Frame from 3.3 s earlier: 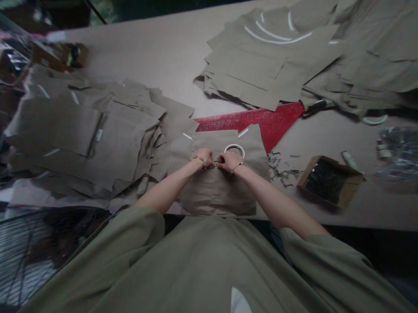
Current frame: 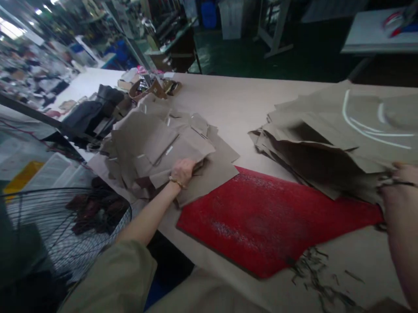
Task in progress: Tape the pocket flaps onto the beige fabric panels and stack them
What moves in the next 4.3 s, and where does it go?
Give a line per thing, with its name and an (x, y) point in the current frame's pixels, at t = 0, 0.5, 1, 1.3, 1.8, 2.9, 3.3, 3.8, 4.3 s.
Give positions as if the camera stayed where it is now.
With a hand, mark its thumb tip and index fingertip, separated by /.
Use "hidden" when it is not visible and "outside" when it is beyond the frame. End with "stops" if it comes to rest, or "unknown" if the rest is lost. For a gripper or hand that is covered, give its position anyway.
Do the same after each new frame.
white tape roll: hidden hidden hidden outside hidden (263, 223) stops
beige fabric panel with pocket: (170, 152) (237, 237) (233, 234) (233, 233) (232, 232) (233, 228) stops
left hand: (195, 169)/(197, 167) (232, 245)/(229, 239) (242, 226)/(236, 219) (242, 227)/(236, 216) (239, 251)/(243, 247) (234, 222)/(236, 215) (235, 221)/(236, 218) stops

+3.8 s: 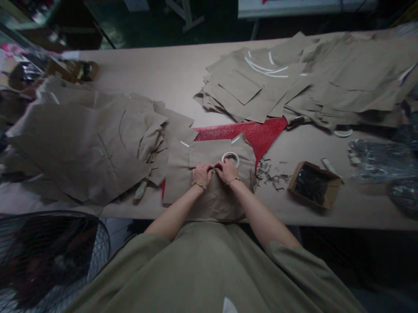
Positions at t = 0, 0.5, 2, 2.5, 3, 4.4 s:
white tape roll: (231, 160) (231, 160) (228, 156) (226, 161) (223, 188) (266, 167)
small yellow tool: (218, 169) (218, 169) hidden hidden (223, 195) hidden
left hand: (212, 170)/(212, 168) (212, 171)/(212, 169) (209, 171)/(206, 167) (212, 169)/(211, 165) (217, 190)/(217, 192) (215, 170)/(203, 163)
right hand: (216, 168)/(216, 166) (216, 168)/(216, 166) (214, 170)/(218, 164) (216, 170)/(215, 159) (220, 193)/(220, 180) (251, 162)/(255, 160)

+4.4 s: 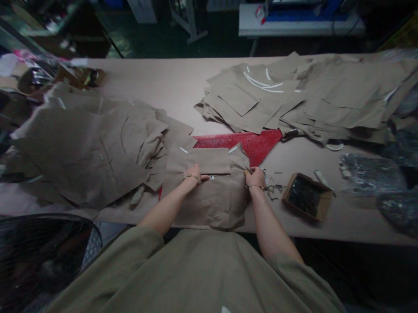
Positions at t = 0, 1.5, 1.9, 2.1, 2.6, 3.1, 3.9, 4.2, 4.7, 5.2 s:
white tape roll: (260, 177) hidden (338, 210) (331, 209) (327, 207) (323, 203) (253, 189) (228, 186) (251, 182) (251, 182)
beige fabric panel with pocket: (210, 183) (233, 100) stops
beige fabric panel with pocket: (91, 152) (251, 183) (224, 168) (212, 161) (213, 160) (209, 166) (210, 175) stops
small yellow tool: hidden hidden (312, 203) hidden hidden hidden (248, 194) (227, 187) (237, 186) (236, 187)
left hand: (211, 178)/(200, 170) (185, 141)/(181, 145) unknown

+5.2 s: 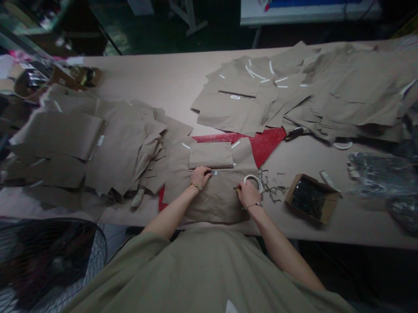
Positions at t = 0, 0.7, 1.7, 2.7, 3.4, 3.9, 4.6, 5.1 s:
white tape roll: (253, 184) (299, 180) (226, 155) (226, 182) (239, 186) (269, 176) (237, 129) (288, 146)
beige fabric panel with pocket: (214, 178) (213, 180) (211, 179) (211, 177) (211, 177) (215, 178) (215, 159) (232, 121)
small yellow tool: (238, 190) (280, 180) (216, 170) (223, 192) (241, 184) hidden hidden hidden
left hand: (211, 174)/(211, 171) (210, 174)/(211, 172) (209, 174)/(210, 172) (221, 183)/(221, 183) (212, 179)/(214, 180) (211, 173)/(209, 167) (174, 155)/(172, 156) (129, 150)/(127, 151)
right hand: (237, 188)/(238, 188) (276, 179)/(277, 174) (214, 174)/(218, 168) (221, 189)/(224, 170) (238, 178)/(238, 177) (253, 168)/(256, 168) (208, 108)/(202, 105) unknown

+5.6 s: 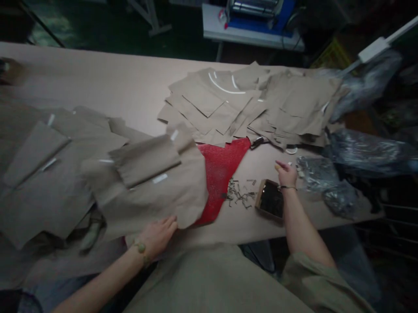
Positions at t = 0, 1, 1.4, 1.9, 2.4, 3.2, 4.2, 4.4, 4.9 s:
white tape roll: (289, 168) (279, 191) (268, 175) (267, 171) (194, 230) (204, 187) stops
beige fabric panel with pocket: (150, 181) (184, 210) (186, 205) (187, 208) (183, 209) (186, 207) stops
small yellow tool: hidden hidden hidden hidden (194, 237) (194, 197) stops
left hand: (167, 230)/(175, 230) (188, 200)/(182, 199) (189, 196)/(184, 196) (181, 207)/(180, 200) (187, 235)/(192, 232) (184, 200)/(184, 197) stops
right hand: (274, 163)/(275, 161) (264, 192)/(262, 187) (257, 182)/(256, 182) (254, 179)/(254, 179) (187, 232)/(185, 224) (190, 196)/(190, 195) stops

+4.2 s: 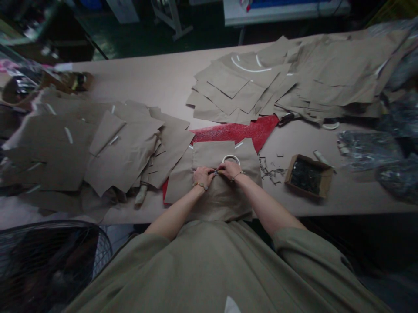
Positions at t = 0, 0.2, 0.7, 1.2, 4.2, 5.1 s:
white tape roll: (231, 163) (231, 163) (232, 162) (230, 160) (336, 186) (232, 162)
beige fabric panel with pocket: (214, 178) (214, 179) (214, 178) (214, 177) (234, 83) (234, 83)
beige fabric panel with pocket: (119, 146) (119, 146) (119, 146) (119, 146) (218, 176) (219, 176)
right hand: (218, 171)/(218, 170) (218, 171)/(217, 170) (218, 172)/(219, 169) (216, 172)/(219, 169) (311, 179)/(313, 177) (217, 170)/(219, 167)

